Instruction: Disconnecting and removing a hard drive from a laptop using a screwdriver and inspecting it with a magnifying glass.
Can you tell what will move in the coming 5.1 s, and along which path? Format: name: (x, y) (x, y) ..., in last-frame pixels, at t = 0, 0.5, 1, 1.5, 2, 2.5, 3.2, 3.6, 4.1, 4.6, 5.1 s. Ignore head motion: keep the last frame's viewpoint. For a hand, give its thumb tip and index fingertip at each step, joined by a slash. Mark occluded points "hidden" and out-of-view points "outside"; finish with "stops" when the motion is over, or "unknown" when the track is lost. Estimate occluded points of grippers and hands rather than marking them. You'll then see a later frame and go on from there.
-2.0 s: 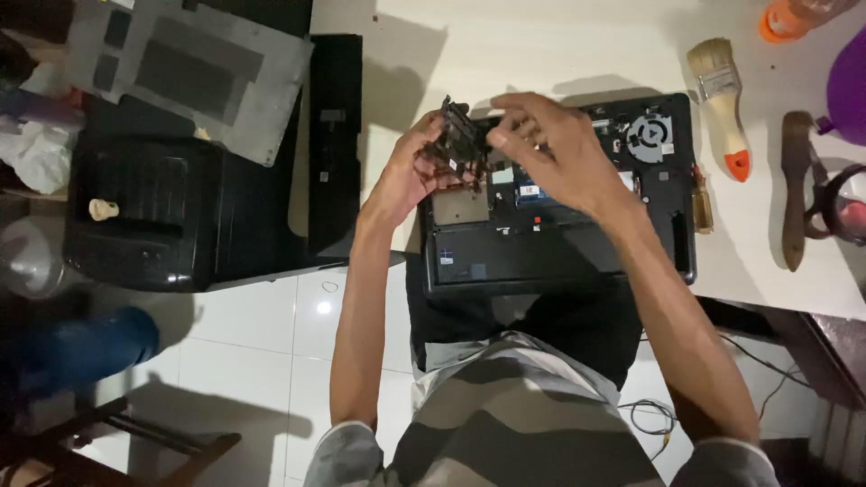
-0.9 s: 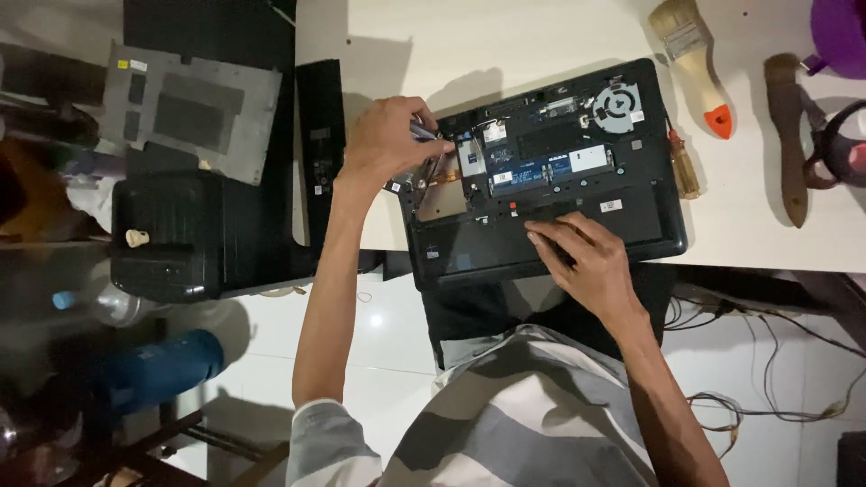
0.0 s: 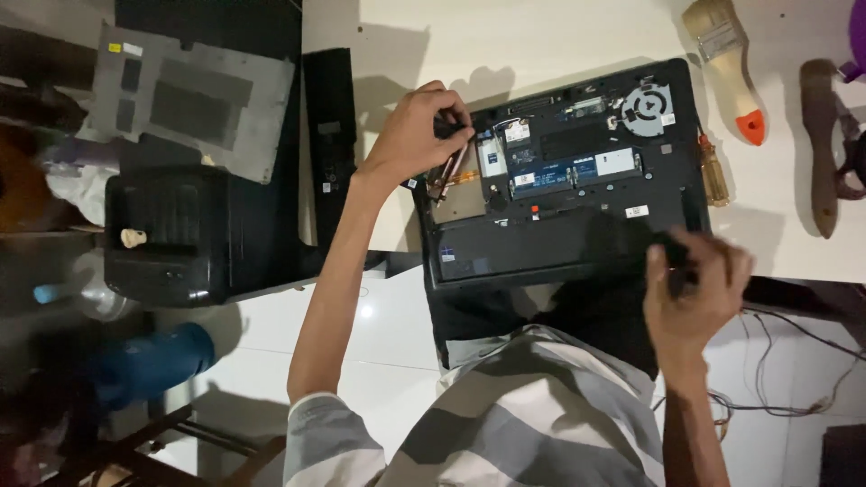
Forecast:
black laptop with exposed internals: (563, 176) (563, 180) (554, 183) (556, 184) (556, 179) (551, 182) (552, 206) (564, 198) (569, 189) (560, 196) (547, 194)
drive in black caddy: (442, 160) (444, 148) (430, 154) (431, 157) (430, 151) (422, 152) (401, 168) (412, 143) (418, 137) (404, 166) (367, 172)
amber-handled screwdriver: (709, 158) (742, 139) (739, 127) stops
left hand: (470, 133)/(467, 130) (454, 132)/(453, 110) (463, 204)/(371, 161) (455, 196)/(391, 176) (462, 197)/(382, 170) (451, 198)/(389, 170) (421, 201)/(360, 170) (429, 180)/(392, 146) (432, 175)/(421, 158) (423, 200)/(404, 172) (391, 204)/(381, 176)
right hand: (656, 246)/(677, 231) (684, 196)/(711, 173) (667, 147)/(697, 137) (674, 112)/(690, 106) (685, 107)/(692, 105) (705, 101)/(705, 88) (723, 111)/(732, 182) (763, 128)/(778, 106) (758, 107)/(748, 124) (753, 104)/(832, 61) (465, 158)/(452, 156)

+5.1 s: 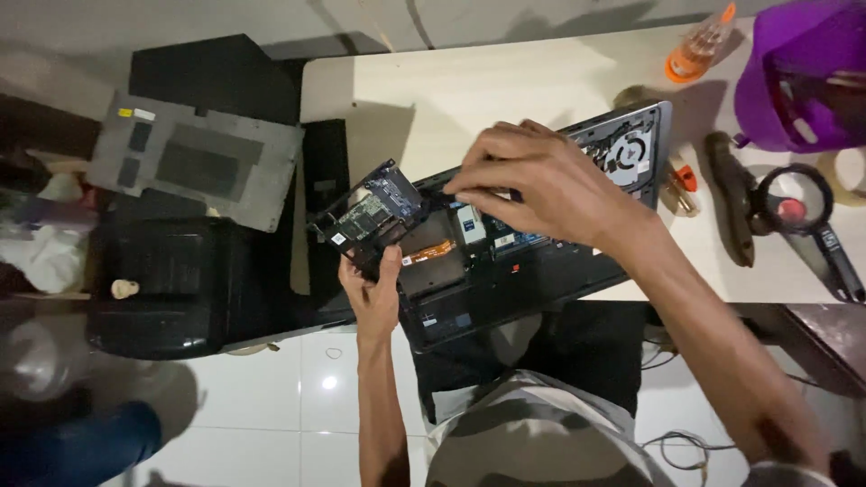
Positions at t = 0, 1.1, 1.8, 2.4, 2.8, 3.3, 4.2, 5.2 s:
black laptop with exposed internals: (528, 230) (502, 248) (512, 243) (529, 241) (540, 231) (559, 223) stops
drive in black caddy: (368, 216) (349, 280) (381, 326) (424, 344) (461, 349) (504, 344) (523, 337) (494, 312)
left hand: (389, 245)/(381, 220) (379, 310)/(364, 307) (417, 340)/(407, 338) (483, 372)/(450, 370) (524, 373)/(465, 357) (568, 391)/(511, 342) (546, 395)/(525, 338) (469, 268)/(478, 262)
right hand: (463, 199)/(452, 198) (563, 350)/(550, 356) (530, 365)/(533, 336) (578, 331)/(585, 317) (615, 308)/(625, 333) (662, 306)/(681, 309) (550, 328)/(558, 323) (530, 333)/(517, 322)

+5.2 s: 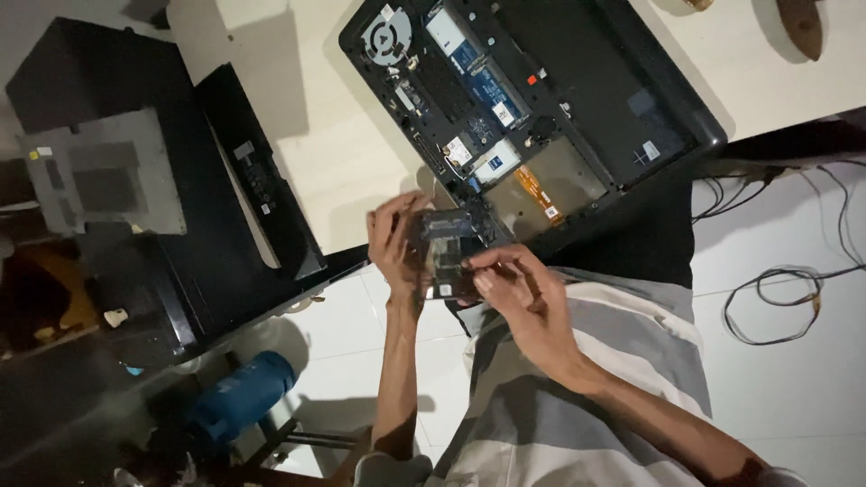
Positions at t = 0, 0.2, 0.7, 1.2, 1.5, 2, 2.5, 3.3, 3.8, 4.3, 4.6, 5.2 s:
drive in black caddy: (449, 252) (436, 243) (423, 241) (438, 254) (439, 258) (434, 255) (461, 262) (481, 261) (492, 262) (486, 265) (478, 260) (491, 264)
left hand: (417, 204)/(426, 192) (447, 203)/(435, 189) (465, 228)/(447, 201) (475, 239)/(463, 204) (463, 246)/(468, 215) (431, 226)/(457, 208) (425, 233)/(443, 214) (458, 265)/(464, 219) (460, 240)/(457, 216) (461, 231)/(451, 210) (450, 262)/(455, 204) (468, 243)/(451, 210)
right hand: (482, 273)/(469, 261) (458, 276)/(451, 257) (426, 289)/(419, 273) (456, 313)/(447, 298) (481, 307)/(472, 292) (472, 203)/(472, 200) (479, 206)/(478, 196) (481, 197)/(505, 185) (471, 193)/(495, 192) (476, 195)/(482, 189) (493, 185)/(486, 173) (487, 190)/(462, 179)

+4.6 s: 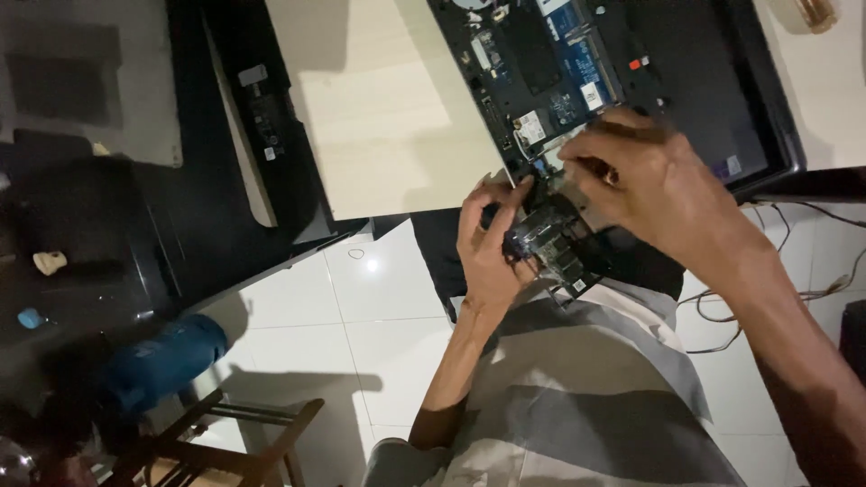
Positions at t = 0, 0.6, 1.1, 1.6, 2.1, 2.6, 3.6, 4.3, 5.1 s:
amber-handled screwdriver: (813, 9) (813, 9) (813, 9) outside (790, 3) (621, 145) (602, 149) (591, 151) (588, 157)
left hand: (528, 249)/(529, 184) (530, 229)/(525, 190) (521, 225)/(529, 185) (515, 223)/(535, 186) (508, 244)/(532, 186) (504, 228)/(528, 182) (506, 235)/(528, 184) (527, 233)/(528, 182) (511, 248)/(529, 170)
right hand: (578, 170)/(570, 156) (565, 174)/(542, 158) (572, 169)/(538, 164) outside (802, 17)/outside (634, 158)/(623, 140) (607, 162)/(608, 153) (595, 153)/(595, 146) (603, 153)/(596, 148)

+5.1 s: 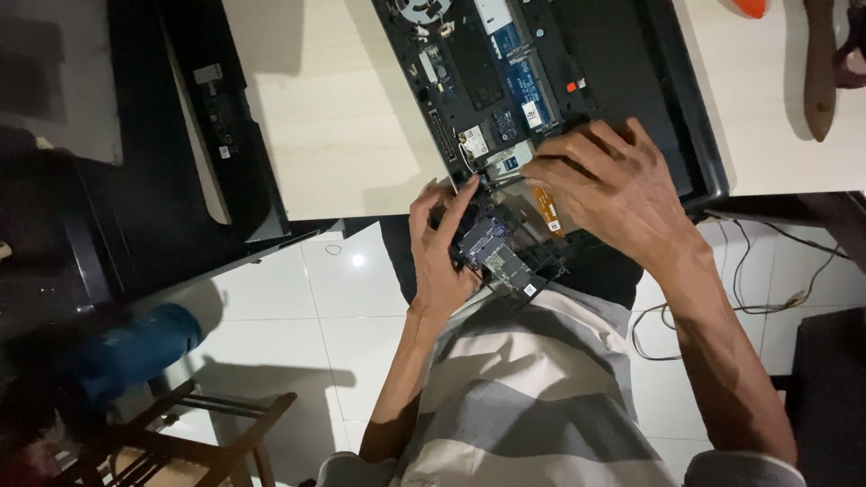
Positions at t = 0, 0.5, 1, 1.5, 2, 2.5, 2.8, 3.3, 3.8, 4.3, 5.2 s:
amber-handled screwdriver: (530, 173) (525, 175) (516, 179) (516, 184) (532, 168) (487, 197) (482, 195) hidden hidden hidden hidden
left hand: (458, 256)/(472, 183) (456, 255)/(474, 192) (466, 239)/(467, 188) (460, 242)/(471, 190) (456, 255)/(467, 188) (465, 239)/(464, 190) (467, 275)/(463, 185) (479, 247)/(474, 181) (481, 249)/(471, 179) (479, 247)/(472, 180) (475, 239)/(458, 183)
right hand: (542, 171)/(533, 166) (529, 176)/(526, 163) (510, 176)/(522, 170) (518, 173)/(520, 172) (539, 166)/(539, 162) (493, 188)/(482, 184) (491, 171)/(491, 183) (496, 182)/(488, 179) (495, 175)/(487, 172) (490, 180)/(487, 174) (479, 329)/(522, 240)

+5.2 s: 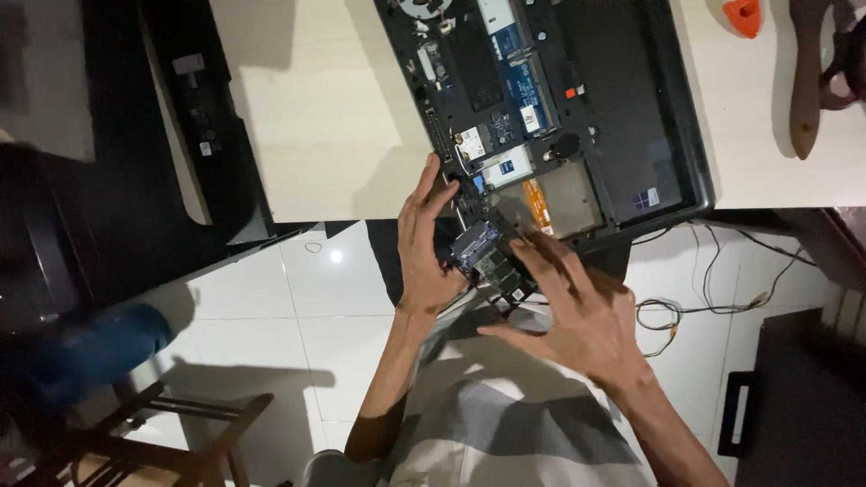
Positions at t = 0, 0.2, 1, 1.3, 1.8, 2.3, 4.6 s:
drive in black caddy: (492, 264) (489, 262) (465, 262) (466, 261) (428, 258) stops
left hand: (470, 241)/(455, 184) (466, 268)/(455, 185) (443, 253)/(460, 189) (444, 249)/(463, 208) (408, 219)/(453, 217) (403, 215)/(449, 215) (444, 220)/(445, 187)
right hand: (474, 333)/(519, 243) (471, 318)/(511, 248) (464, 326)/(490, 260) (479, 305)/(492, 254) (537, 240)/(515, 198) (538, 245)/(516, 221) unknown

